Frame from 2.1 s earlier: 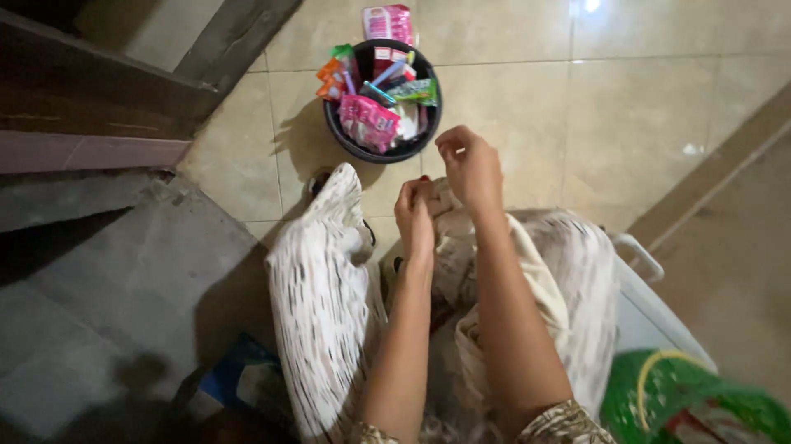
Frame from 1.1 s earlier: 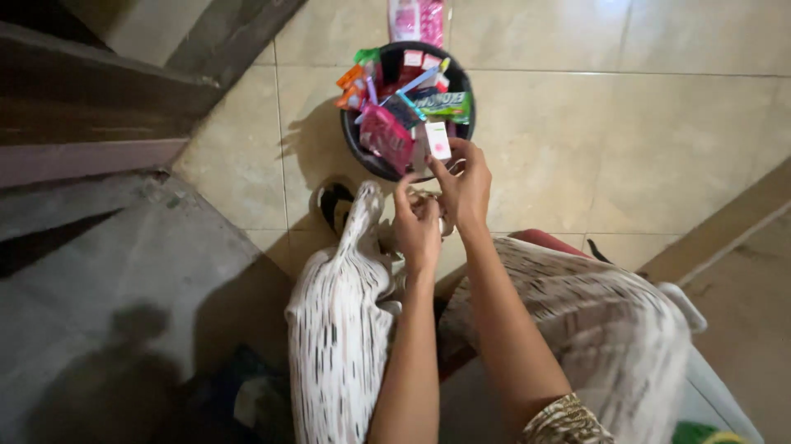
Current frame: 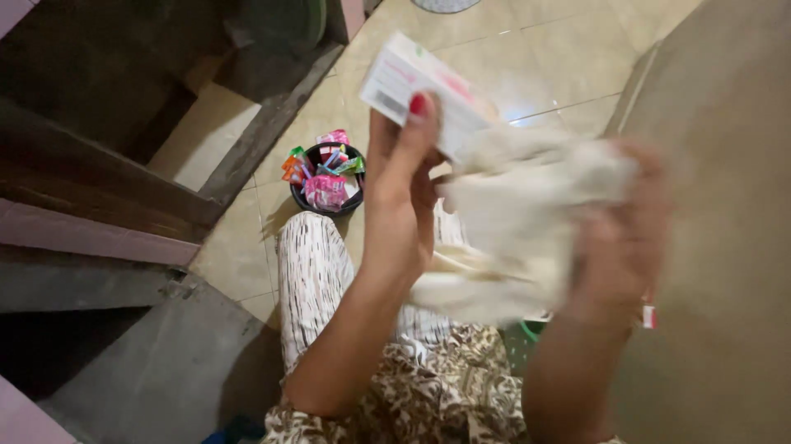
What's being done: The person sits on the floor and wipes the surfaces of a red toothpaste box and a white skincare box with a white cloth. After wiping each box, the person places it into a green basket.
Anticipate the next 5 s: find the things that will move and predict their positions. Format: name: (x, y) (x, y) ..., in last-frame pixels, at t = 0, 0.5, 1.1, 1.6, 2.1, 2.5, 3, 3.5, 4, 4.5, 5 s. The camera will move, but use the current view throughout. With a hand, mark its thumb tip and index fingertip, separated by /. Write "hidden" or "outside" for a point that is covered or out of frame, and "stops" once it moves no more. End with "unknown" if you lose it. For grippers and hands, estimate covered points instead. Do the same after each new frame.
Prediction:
white skincare box with pink flower: (433, 99) (407, 231) (437, 265) (436, 240) (428, 236) (449, 252) (458, 261) (456, 262) (463, 263) (457, 262) (454, 257)
off-white cloth: (519, 222) (442, 266) (451, 284) (474, 289) (461, 282) (456, 295) (455, 298) (452, 307) (455, 314) stops
left hand: (414, 110)/(422, 83) (381, 233)/(406, 223) (416, 236)/(446, 227) (400, 220)/(434, 210) (394, 214)/(427, 198) (420, 229)/(455, 225) (432, 237)/(464, 240) (437, 235)/(466, 240) (444, 233)/(475, 233) (446, 239)/(459, 222) (440, 229)/(462, 218)
right hand: (604, 217)/(636, 169) (476, 224)/(481, 189) (444, 251)/(460, 229) (488, 269)/(513, 251) (506, 228)/(515, 221) (472, 250)/(478, 224) (473, 248)/(476, 229) (472, 252)/(469, 234) (485, 254)/(477, 232) (475, 251)/(469, 236) (484, 248)/(478, 230)

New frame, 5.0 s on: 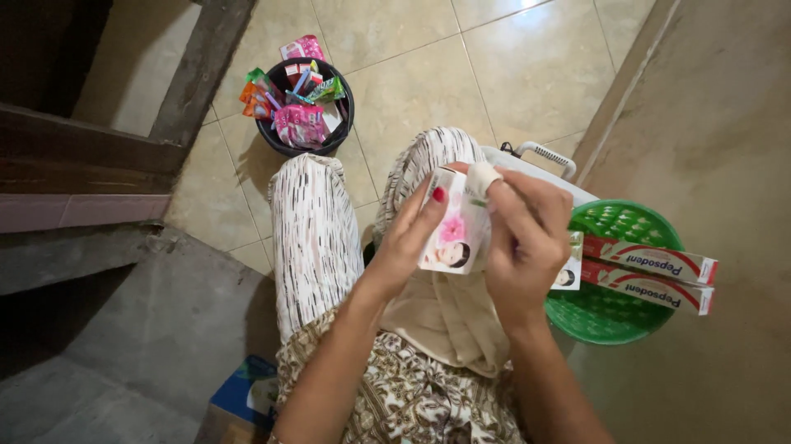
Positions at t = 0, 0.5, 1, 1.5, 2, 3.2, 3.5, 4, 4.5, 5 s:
white skincare box with pink flower: (452, 223) (461, 214) (451, 221) (450, 220) (448, 209) (444, 203) (443, 216) (450, 217) (446, 193) (488, 224)
off-white cloth: (452, 297) (457, 295) (451, 297) (454, 295) (453, 292) (441, 285) (446, 292) (451, 292) (453, 285) (472, 298)
left hand: (434, 191)/(459, 167) (425, 185)/(465, 175) (441, 191)/(455, 162) (433, 189)/(457, 164) (430, 189)/(442, 155) (409, 176)/(448, 158) (403, 187)/(444, 162) (435, 209)/(456, 165) (467, 194)/(444, 157) (500, 262)/(498, 179)
right hand: (490, 210)/(485, 190) (496, 203)/(490, 183) (485, 219)/(476, 201) (486, 211)/(478, 189) (494, 209)/(485, 187) (466, 236)/(460, 219) (472, 223)/(462, 200) (477, 216)/(467, 192) (485, 271)/(465, 244) (521, 249)/(517, 224)

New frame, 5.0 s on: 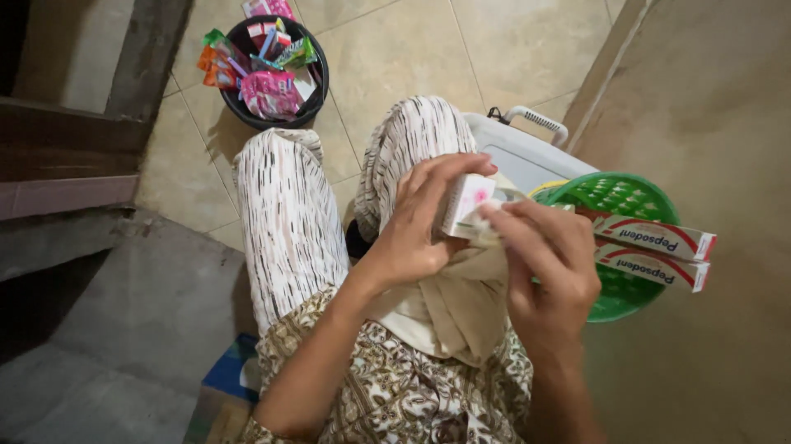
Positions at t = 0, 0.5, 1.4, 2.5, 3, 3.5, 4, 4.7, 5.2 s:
white skincare box with pink flower: (470, 207) (465, 201) (462, 199) (452, 184) (453, 199) (451, 196) (453, 187) (452, 189) (462, 198)
left hand: (483, 248)/(479, 158) (481, 227)/(477, 161) (475, 216)/(477, 155) (466, 214)/(461, 147) (448, 206)/(434, 146) (449, 188)/(458, 147) (473, 235)/(468, 164) (470, 229)/(461, 150) (471, 234)/(473, 159)
right hand: (505, 234)/(500, 209) (486, 209)/(476, 187) (480, 195)/(470, 171) (472, 201)/(456, 178) (493, 186)/(488, 167) (468, 218)/(458, 198) (507, 215)/(502, 195) (474, 200)/(457, 177) (489, 206)/(473, 180)

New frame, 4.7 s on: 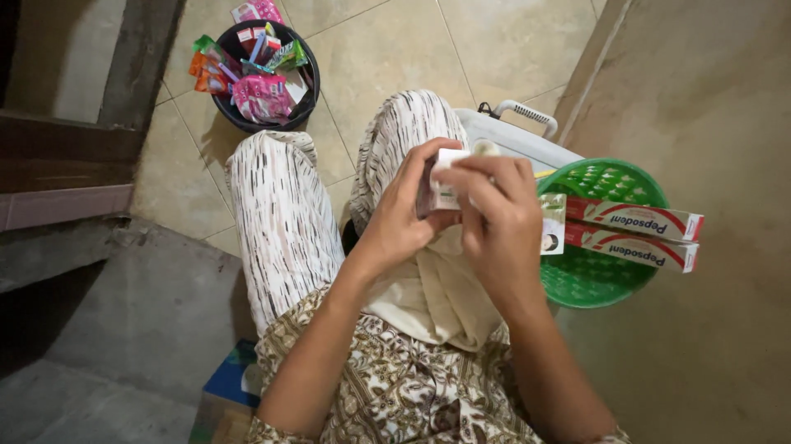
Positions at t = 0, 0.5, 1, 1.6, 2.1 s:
right hand: (466, 192)/(447, 169) (480, 198)/(463, 172) (482, 182)/(465, 158) (475, 180)/(461, 157) (475, 177)/(459, 156)

